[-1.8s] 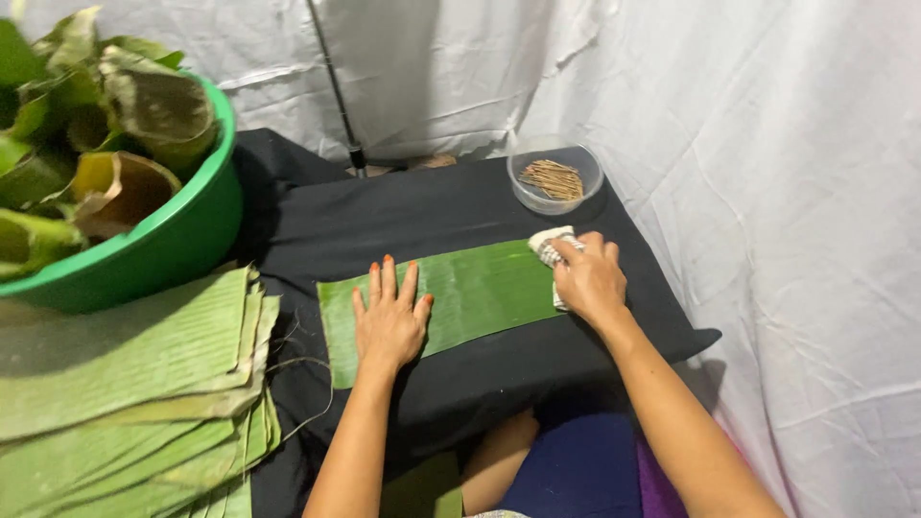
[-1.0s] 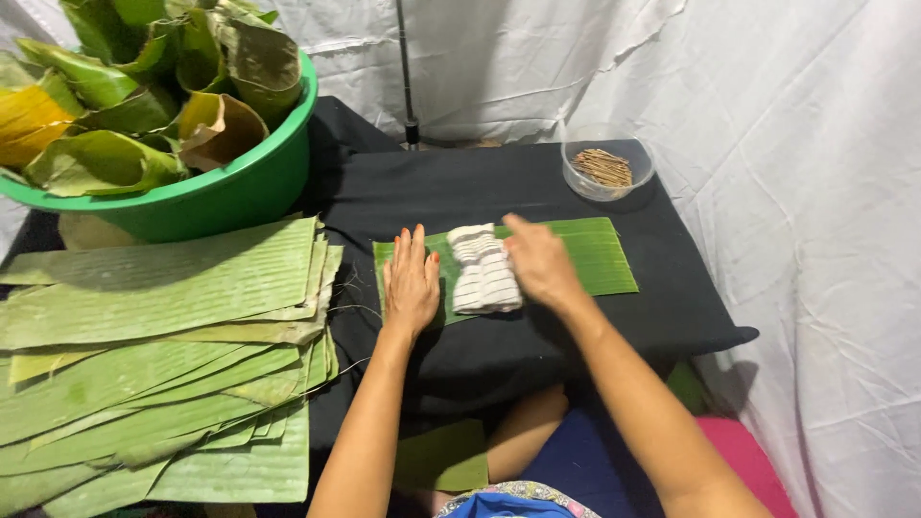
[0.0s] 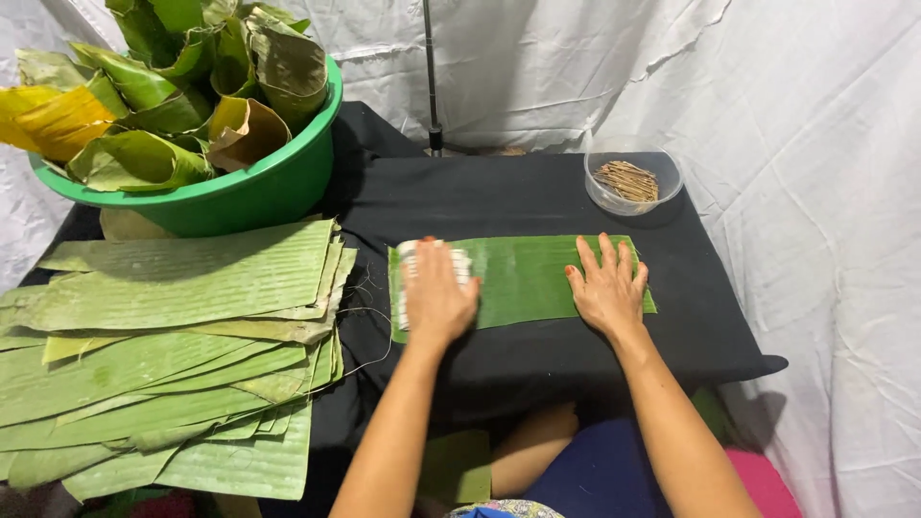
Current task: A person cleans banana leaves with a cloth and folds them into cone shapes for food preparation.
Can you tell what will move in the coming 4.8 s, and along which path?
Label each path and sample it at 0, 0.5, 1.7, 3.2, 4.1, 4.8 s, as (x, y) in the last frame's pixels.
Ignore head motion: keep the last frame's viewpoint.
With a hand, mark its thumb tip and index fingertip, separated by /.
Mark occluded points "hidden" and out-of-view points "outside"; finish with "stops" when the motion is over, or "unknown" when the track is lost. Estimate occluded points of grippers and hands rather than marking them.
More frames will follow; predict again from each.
green banana leaf strip: (521, 282) (522, 280) (510, 280) (534, 215) (506, 278) (518, 285)
white checkered cloth: (430, 276) (469, 276) (537, 272) (721, 281) stops
left hand: (477, 282)/(441, 245) (512, 287)/(489, 250) (442, 279)/(425, 251) (389, 248)/(404, 233) (469, 284)/(453, 254) (405, 275)/(380, 248)
right hand: (571, 268)/(582, 244) (570, 267)/(580, 244) (524, 284)/(522, 257) (670, 217)/(637, 207) (559, 282)/(560, 252) (591, 257)/(601, 233)

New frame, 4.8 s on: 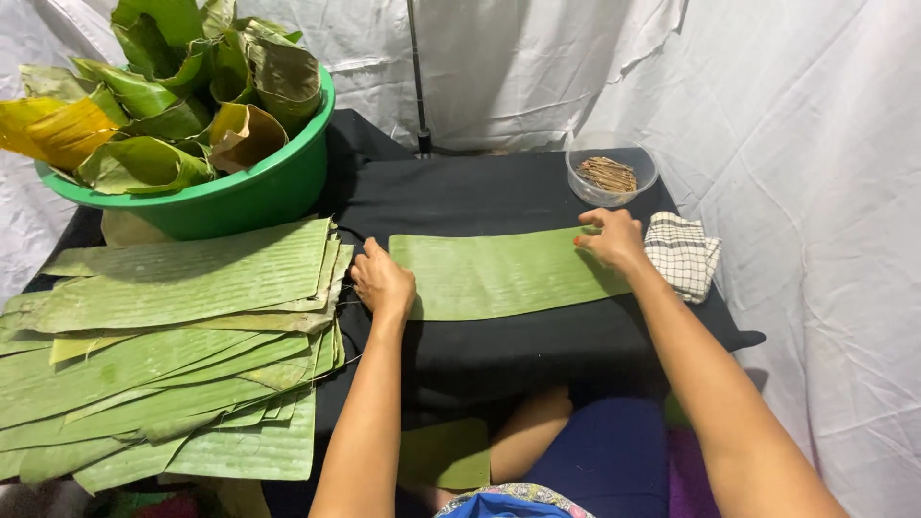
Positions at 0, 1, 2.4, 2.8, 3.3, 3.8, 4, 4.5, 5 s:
green banana leaf strip: (507, 275) (478, 200) (504, 279) (511, 284) (516, 287) (508, 262) (505, 262) (514, 275) (521, 264)
left hand: (397, 270)/(372, 244) (445, 268)/(436, 237) (466, 252)/(473, 240) (458, 255)/(471, 243) (478, 271)/(476, 261) (466, 257)/(461, 253) (468, 261)/(464, 252) (463, 265)/(475, 251) (475, 256)/(475, 242)
right hand: (575, 245)/(583, 222) (491, 122)/(496, 110) (626, 250)/(630, 234) (626, 249)/(626, 244) (630, 228)/(631, 214) (525, 247)/(531, 242) (526, 247)/(531, 247) (540, 248)/(545, 242) (575, 209)/(538, 226)

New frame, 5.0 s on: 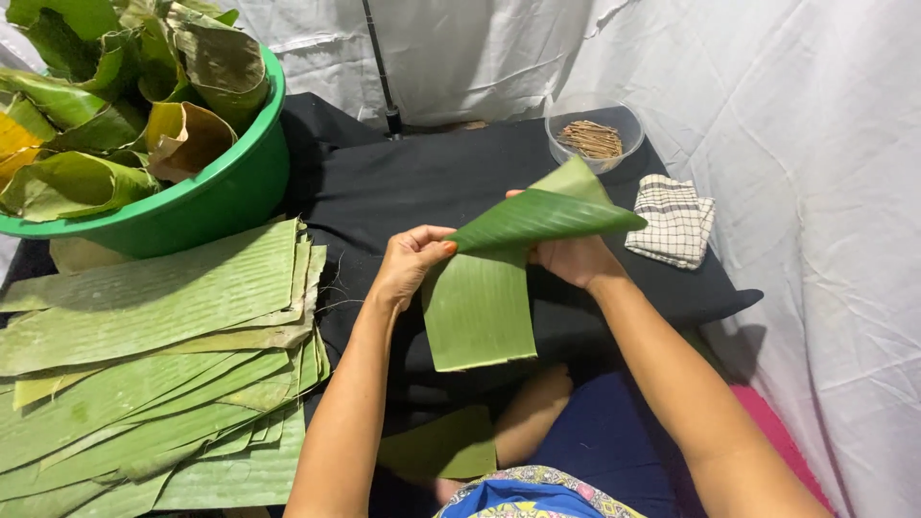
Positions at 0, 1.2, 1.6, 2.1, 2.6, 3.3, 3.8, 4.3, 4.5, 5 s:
green banana leaf strip: (504, 252) (518, 251) (512, 212) (531, 214) (527, 210) (558, 197) (521, 221) (501, 212) (495, 207) (508, 219)
left hand: (455, 247)/(454, 231) (446, 249)/(455, 225) (444, 232)/(446, 205) (475, 244)/(470, 226) (505, 267)/(492, 256) (519, 290)/(539, 264) (513, 250)/(501, 246) (507, 250)/(498, 254) (522, 246)/(509, 249) (508, 217)/(507, 211)
right hand: (555, 189)/(517, 210) (603, 177)/(600, 131) (576, 226)/(555, 219) (562, 233)/(575, 206) (577, 255)/(555, 229) (532, 249)/(537, 224) (533, 259)/(532, 262) (507, 276)/(518, 245) (505, 265)/(526, 222) (512, 291)/(523, 275)

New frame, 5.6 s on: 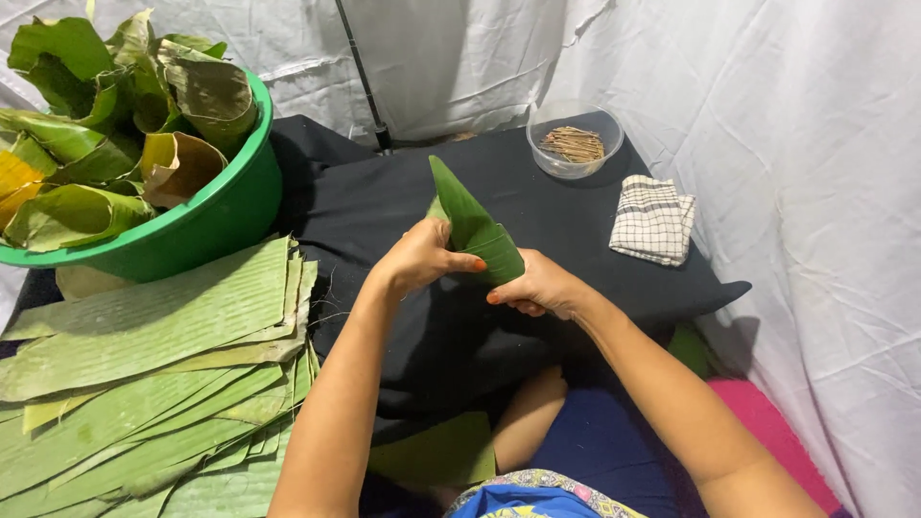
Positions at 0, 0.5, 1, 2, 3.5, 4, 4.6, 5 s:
green banana leaf strip: (476, 233) (474, 220) (478, 237) (489, 240) (499, 201) (503, 153) stops
left hand: (498, 270)/(474, 264) (465, 251)/(459, 238) (467, 240)/(466, 219) (475, 250)/(478, 217) (488, 205)/(481, 199) (485, 156)/(465, 106) (485, 161)/(491, 146) (484, 163)/(485, 147)
right hand: (488, 301)/(497, 280) (493, 281)/(498, 263) (493, 276)/(494, 288) (493, 283)/(515, 282) (550, 211)/(550, 198) (563, 148)/(563, 139) (573, 159)/(572, 156) (547, 178)/(552, 173)

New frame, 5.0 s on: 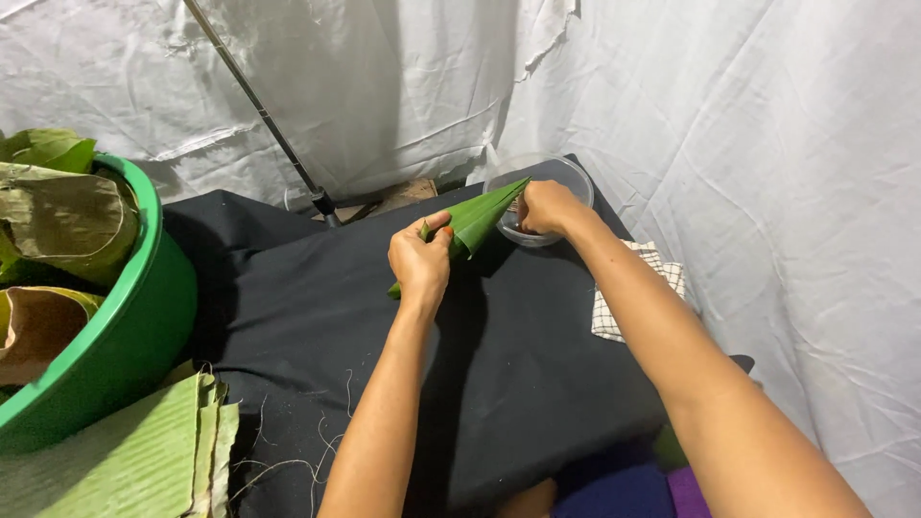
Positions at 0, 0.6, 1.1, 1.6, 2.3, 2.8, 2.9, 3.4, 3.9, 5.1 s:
green banana leaf strip: (471, 219) (475, 221) (463, 224) (450, 229) (455, 238) (471, 272) (470, 278) (472, 309) (458, 376) (409, 423)
thin wooden toothpick: hidden hidden hidden (484, 244) (483, 262) (482, 293) (481, 297) (477, 324) (469, 393) hidden
left hand: (446, 234)/(446, 213) (447, 235)/(447, 215) (455, 240)/(459, 219) (465, 254)/(483, 246) (468, 260)/(485, 252) (455, 289)/(452, 273) (459, 295)/(452, 278) (456, 336)/(455, 304) (441, 420)/(445, 379) (390, 450)/(406, 410)
right hand: (521, 229)/(526, 223) (523, 230)/(529, 226) (516, 222)/(509, 217) (489, 249)/(487, 246) (482, 266)/(484, 256) (485, 294)/(487, 288) (485, 298)/(487, 292) (473, 325)/(472, 316) (473, 398)/(471, 388) (428, 444)/(433, 425)

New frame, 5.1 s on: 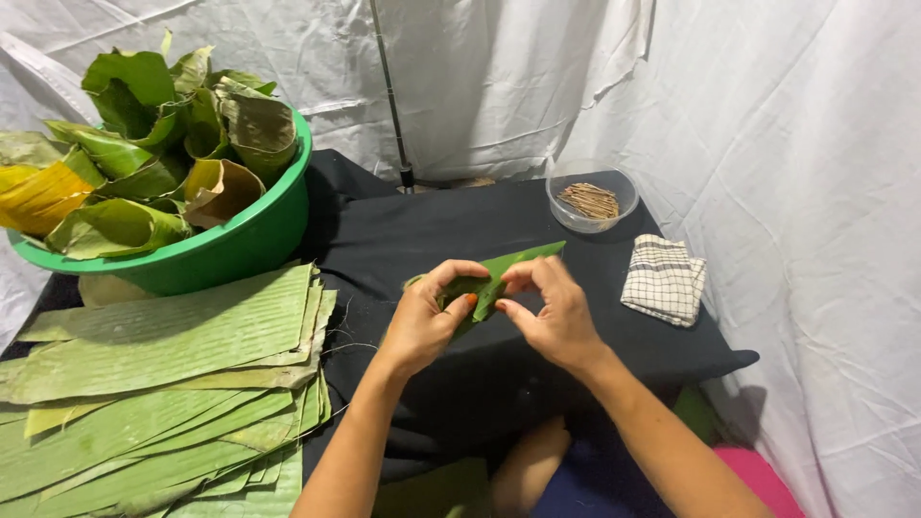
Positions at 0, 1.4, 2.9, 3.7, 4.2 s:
green banana leaf strip: (488, 282) (463, 256) (495, 278) (493, 265) (470, 264)
left hand: (472, 298)/(488, 271) (429, 294)/(384, 230) (457, 315)/(466, 303) (473, 327)/(455, 283) (426, 288)/(444, 306)
right hand: (496, 303)/(504, 284) (478, 300)/(477, 290) (553, 235)/(515, 253) (505, 239)/(514, 226) (512, 219)/(516, 195)

